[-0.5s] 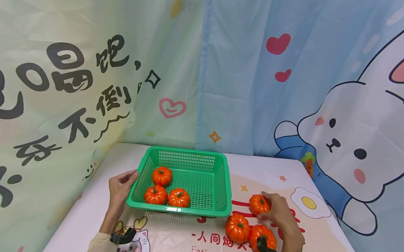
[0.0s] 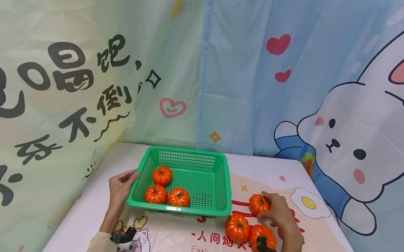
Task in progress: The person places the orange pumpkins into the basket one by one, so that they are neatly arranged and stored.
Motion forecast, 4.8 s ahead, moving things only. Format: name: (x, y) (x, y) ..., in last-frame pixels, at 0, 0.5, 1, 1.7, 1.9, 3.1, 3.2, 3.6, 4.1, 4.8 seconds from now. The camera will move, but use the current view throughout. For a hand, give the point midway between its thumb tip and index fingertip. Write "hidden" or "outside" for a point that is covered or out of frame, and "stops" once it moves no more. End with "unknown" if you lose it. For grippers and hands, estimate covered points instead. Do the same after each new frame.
small orange pumpkin: (259, 205) (259, 204) (258, 201) (255, 198) (255, 196) (252, 191) (252, 191) (252, 190) (248, 188) (236, 184)
right hand: (262, 200) (261, 199) (260, 196) (257, 194) (257, 193) (254, 188) (254, 188) (254, 187) (250, 185) (239, 182)

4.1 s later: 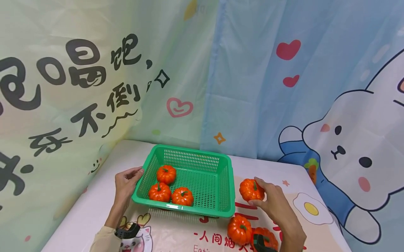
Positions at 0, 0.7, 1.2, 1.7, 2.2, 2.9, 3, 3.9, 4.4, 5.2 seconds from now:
small orange pumpkin: (252, 190) (241, 186) (231, 183) (223, 182) (217, 180) (209, 178) (207, 177) (199, 174) (195, 173) (191, 173)
right hand: (254, 188) (243, 184) (234, 181) (226, 179) (220, 177) (212, 176) (210, 177) (201, 177) (199, 176) (195, 173)

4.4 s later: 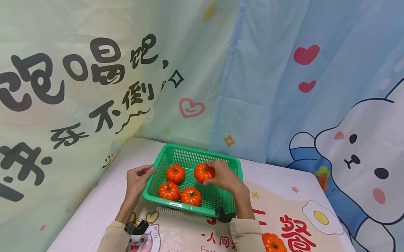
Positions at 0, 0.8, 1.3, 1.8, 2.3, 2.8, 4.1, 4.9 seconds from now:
small orange pumpkin: (205, 174) (200, 173) (201, 174) (199, 176) (197, 178) stops

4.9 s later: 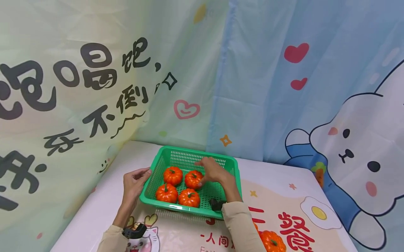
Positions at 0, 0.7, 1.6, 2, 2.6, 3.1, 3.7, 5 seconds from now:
right hand: (200, 173) (206, 170) (217, 172) (223, 174) (239, 178) (247, 182) (250, 192) (249, 218)

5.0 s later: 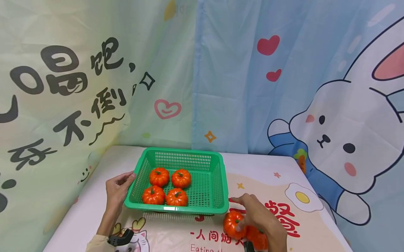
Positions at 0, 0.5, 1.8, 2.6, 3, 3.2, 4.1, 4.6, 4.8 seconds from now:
small orange pumpkin: (235, 225) (235, 225) (235, 221) (239, 212) (241, 209) (244, 208) (240, 201) (235, 197) (232, 195)
right hand: (236, 210) (234, 217) (235, 215) (239, 208) (242, 206) (245, 205) (240, 198) (234, 195) (232, 192)

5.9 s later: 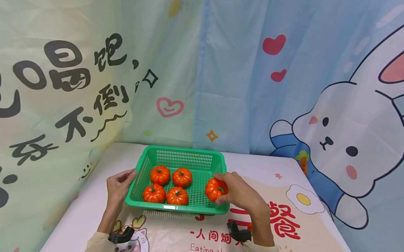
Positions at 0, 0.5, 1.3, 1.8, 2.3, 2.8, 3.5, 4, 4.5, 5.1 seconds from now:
small orange pumpkin: (217, 190) (212, 191) (206, 195) (203, 197) stops
right hand: (218, 188) (214, 188) (209, 192) (207, 193) (206, 195) (204, 196) (204, 195) (204, 195) (205, 194) (210, 189)

